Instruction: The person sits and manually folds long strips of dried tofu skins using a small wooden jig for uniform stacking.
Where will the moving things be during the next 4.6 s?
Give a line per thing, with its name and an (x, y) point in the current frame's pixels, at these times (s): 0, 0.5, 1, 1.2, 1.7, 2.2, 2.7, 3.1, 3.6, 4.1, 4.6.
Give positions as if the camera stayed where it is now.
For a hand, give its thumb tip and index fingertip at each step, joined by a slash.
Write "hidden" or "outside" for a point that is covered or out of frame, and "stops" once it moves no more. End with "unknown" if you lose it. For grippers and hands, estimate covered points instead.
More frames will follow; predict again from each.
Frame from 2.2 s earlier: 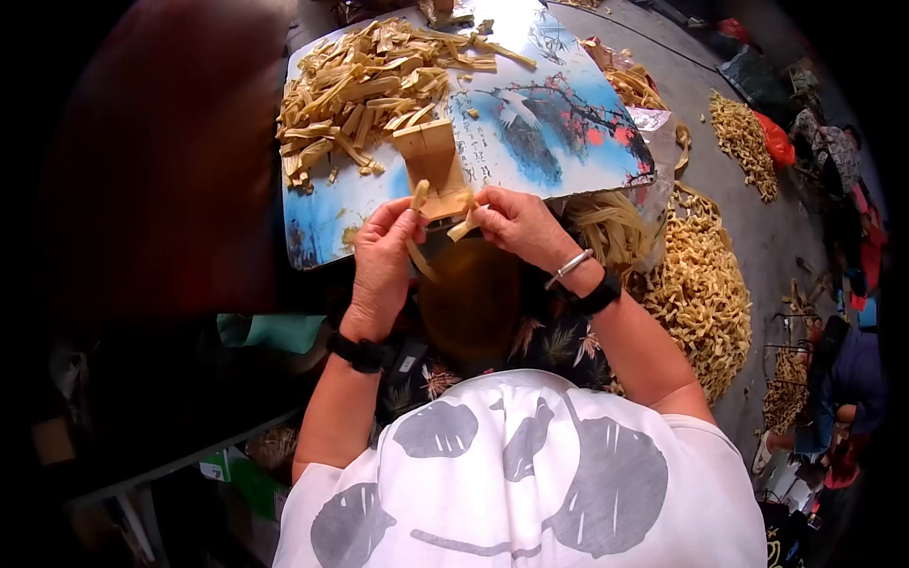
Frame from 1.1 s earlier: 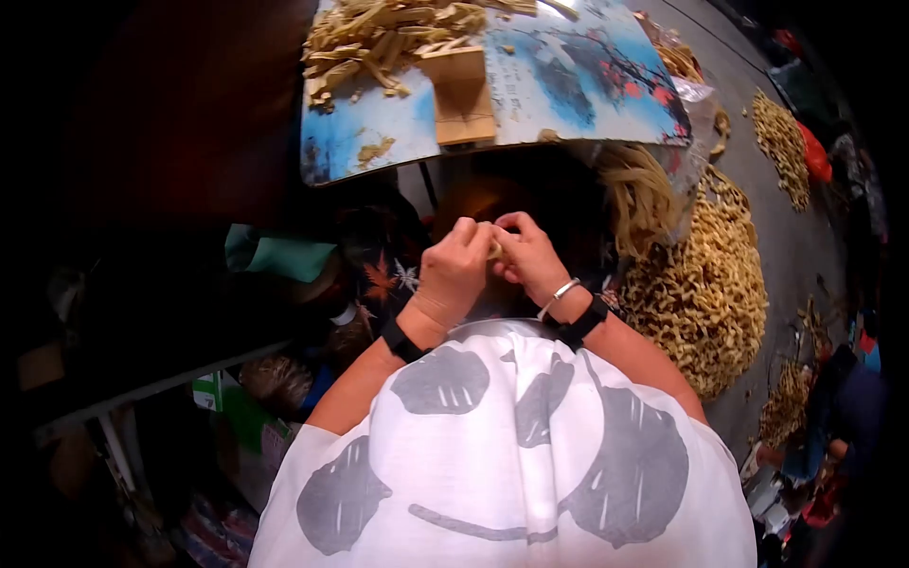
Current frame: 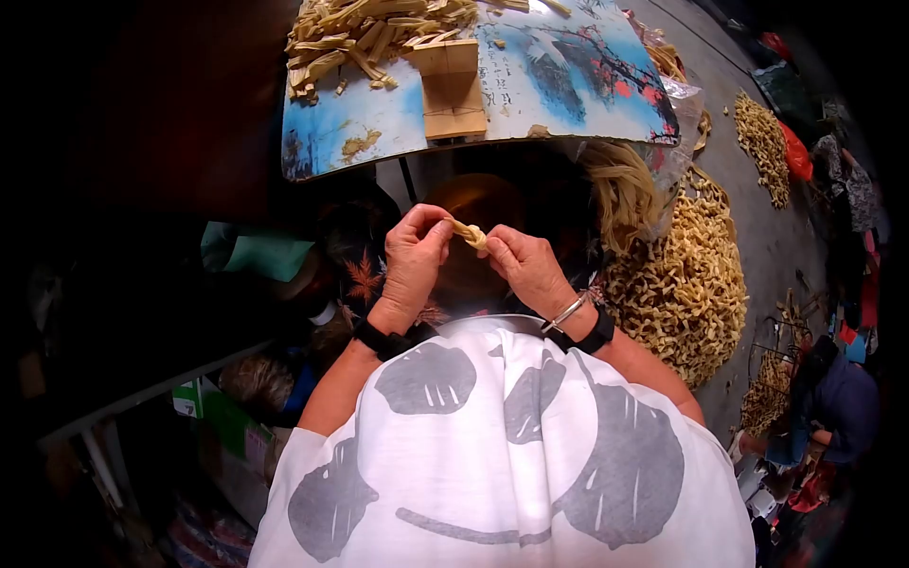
long tofu skin strip: (469, 234) (481, 217) (496, 217) (489, 229) (455, 75) (430, 81) (436, 159) (473, 234) (492, 256) (483, 246) (482, 234)
left hand: (448, 225)/(448, 219) (486, 238)/(488, 226) (476, 235)/(477, 234) (467, 244)/(474, 245) (430, 82)/(424, 86) (423, 78)/(424, 86) (441, 166)/(445, 158) (463, 240)/(471, 253) (472, 255)/(487, 240) (472, 245)/(489, 226) (468, 229)/(467, 231)
right hand: (487, 239)/(485, 249) (482, 216)/(481, 206) (478, 236)/(481, 234) (492, 223)/(492, 224) (479, 65)/(480, 70) (481, 72)/(480, 65) (492, 188)/(495, 175) (481, 232)/(479, 225) (500, 231)/(491, 235) (487, 241)/(478, 246) (495, 238)/(496, 238)

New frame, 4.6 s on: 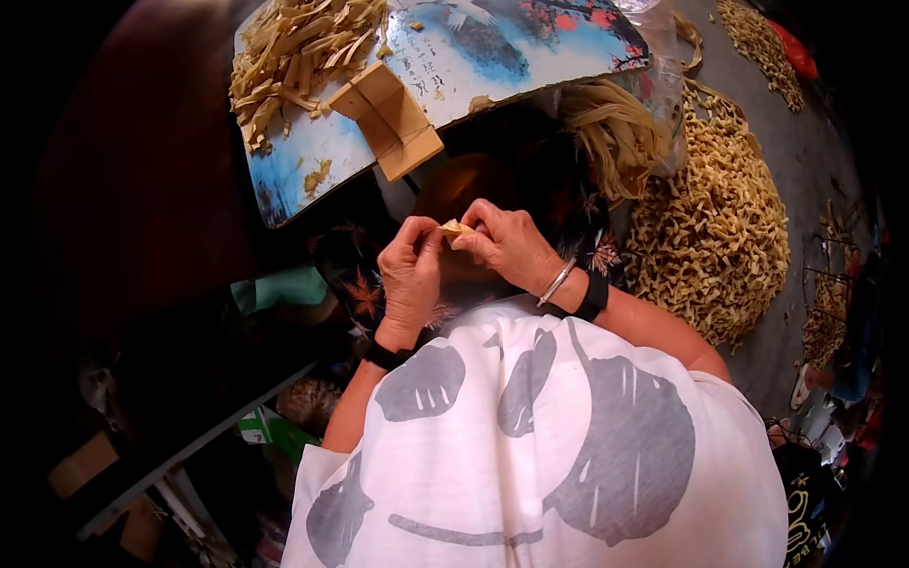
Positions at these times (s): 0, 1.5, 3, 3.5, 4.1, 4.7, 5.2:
long tofu skin strip: (452, 230) (415, 193) hidden (454, 239) (438, 229) (426, 216) (452, 208)
left hand: (437, 229)/(438, 231) (400, 211)/(410, 226) (439, 235)/(454, 235) (437, 239)/(443, 216) (425, 234)/(423, 224) (427, 231)/(430, 214) (441, 248)/(446, 244)
right hand: (464, 232)/(468, 230) (420, 169)/(426, 178) (433, 271)/(433, 257) (453, 218)/(455, 226) (443, 219)/(434, 231) (446, 232)/(453, 231) (438, 232)/(448, 218)

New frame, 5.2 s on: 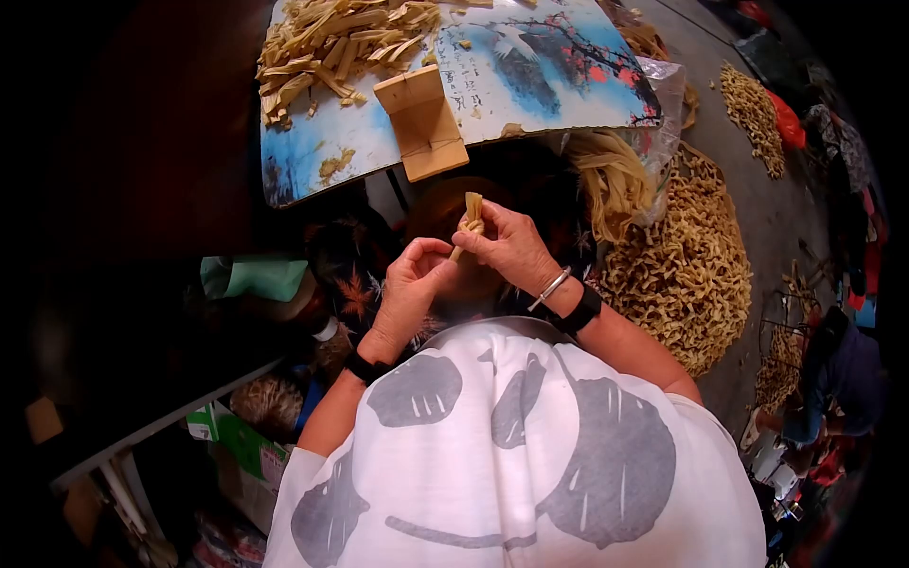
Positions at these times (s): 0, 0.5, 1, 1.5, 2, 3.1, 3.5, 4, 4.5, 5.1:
long tofu skin strip: (470, 220) (442, 213) (413, 98) (437, 168) (452, 235) (459, 228) (443, 233) (453, 216) (440, 230) (385, 112)
left hand: (453, 256)/(457, 254) (421, 230)/(426, 236) (392, 102)/(396, 108) (431, 180)/(439, 169) (456, 249)/(461, 241) (449, 239)/(445, 236) (414, 230)/(412, 228) (454, 240)/(461, 238) (425, 238)/(429, 250) (383, 108)/(385, 116)
right hand: (456, 240)/(464, 230) (455, 199)/(450, 201) (442, 98)/(446, 94) (441, 197)/(446, 177) (456, 283)/(449, 273) (467, 222)/(454, 230) (473, 243)/(475, 240) (443, 240)/(453, 220) (445, 217)/(455, 220) (447, 101)/(447, 95)

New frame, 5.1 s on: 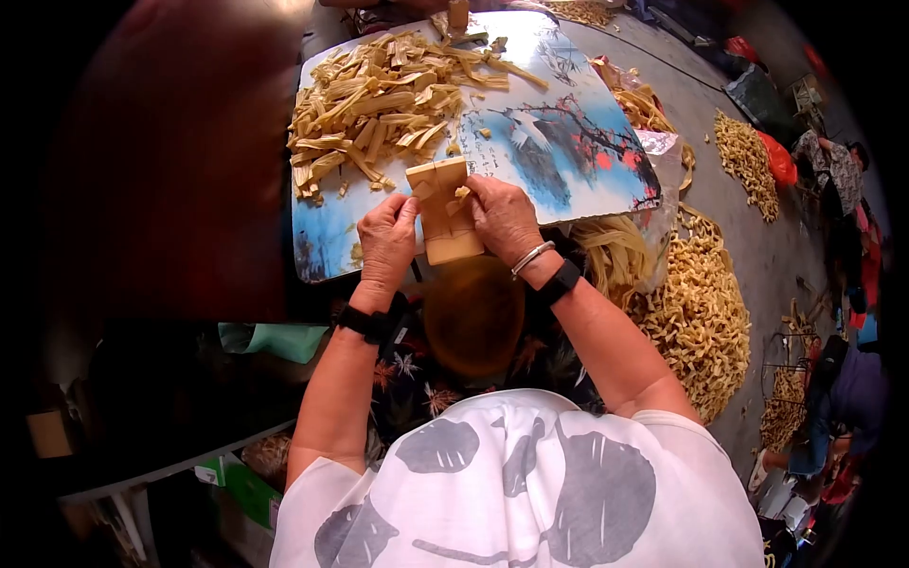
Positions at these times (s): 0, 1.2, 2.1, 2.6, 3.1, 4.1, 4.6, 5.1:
long tofu skin strip: (415, 203) (492, 329) (470, 317) (458, 306) (487, 311) (417, 190) (473, 278) (488, 329)
left hand: (413, 199)/(414, 206) (469, 341)/(482, 324) (474, 325)/(468, 323) (467, 322)/(473, 308) (470, 327)/(474, 340) (410, 193)/(420, 199) (452, 288)/(452, 287) (468, 338)/(478, 325)
right hand: (471, 195)/(471, 189) (492, 314)/(488, 321) (475, 314)/(467, 322) (477, 325)/(480, 321) (471, 334)/(478, 329) (470, 196)/(473, 194) (473, 287)/(468, 275) (490, 320)/(486, 315)

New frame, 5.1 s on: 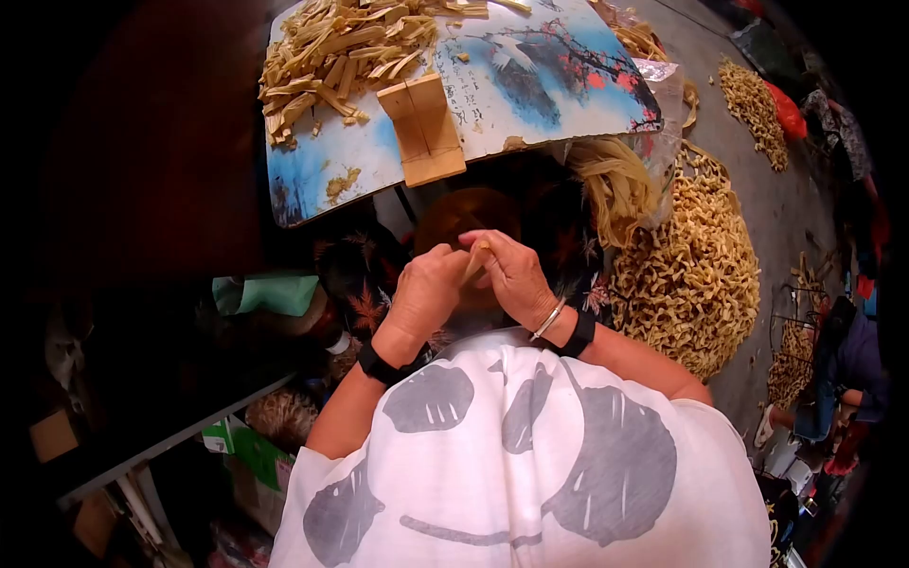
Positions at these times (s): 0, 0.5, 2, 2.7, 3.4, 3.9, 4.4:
long tofu skin strip: (476, 258) (460, 245) (480, 219) (424, 126) (397, 138) (483, 215) (481, 269)
left hand: (456, 270)/(466, 256) (446, 254)/(456, 232) (461, 259)/(471, 272) (399, 134)/(399, 141) (395, 144)/(398, 149) (463, 231)/(458, 227) (464, 265)/(475, 250)
right hand: (476, 247)/(472, 243) (463, 246)/(461, 242) (455, 242)/(458, 238) (451, 106)/(450, 109) (469, 205)/(472, 199) (473, 223)/(470, 212) (486, 259)/(489, 255)

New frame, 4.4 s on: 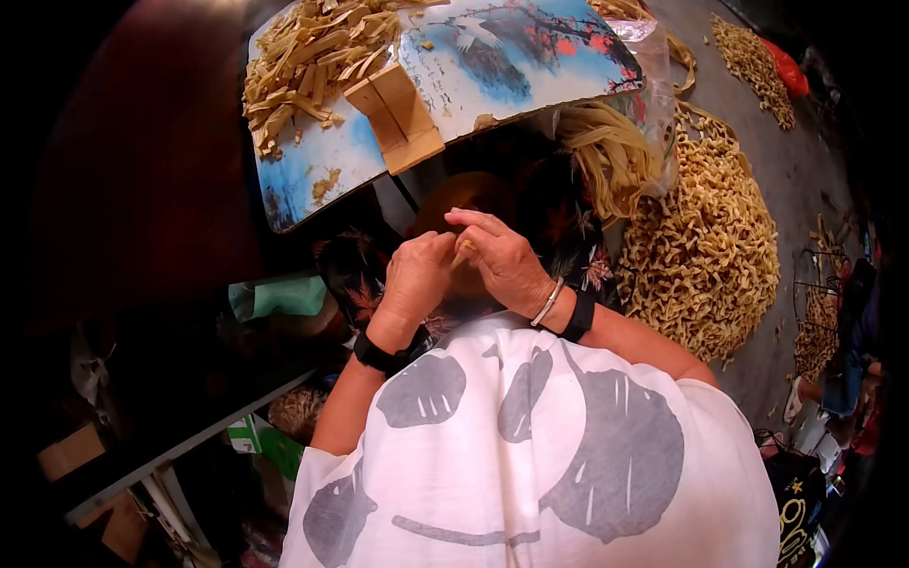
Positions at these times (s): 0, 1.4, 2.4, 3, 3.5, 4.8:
long tofu skin strip: (463, 251) (441, 238) (434, 247) (377, 95) (358, 132) (453, 248)
left hand: (450, 249)/(459, 234) (423, 239)/(425, 241) (421, 250)/(432, 263) (361, 107)/(363, 115) (352, 126)/(364, 136) (433, 256)/(435, 242)
right hand: (461, 241)/(466, 236) (462, 231)/(466, 232) (442, 231)/(446, 226) (399, 80)/(402, 77) (423, 102)/(423, 96) (459, 228)/(456, 237)

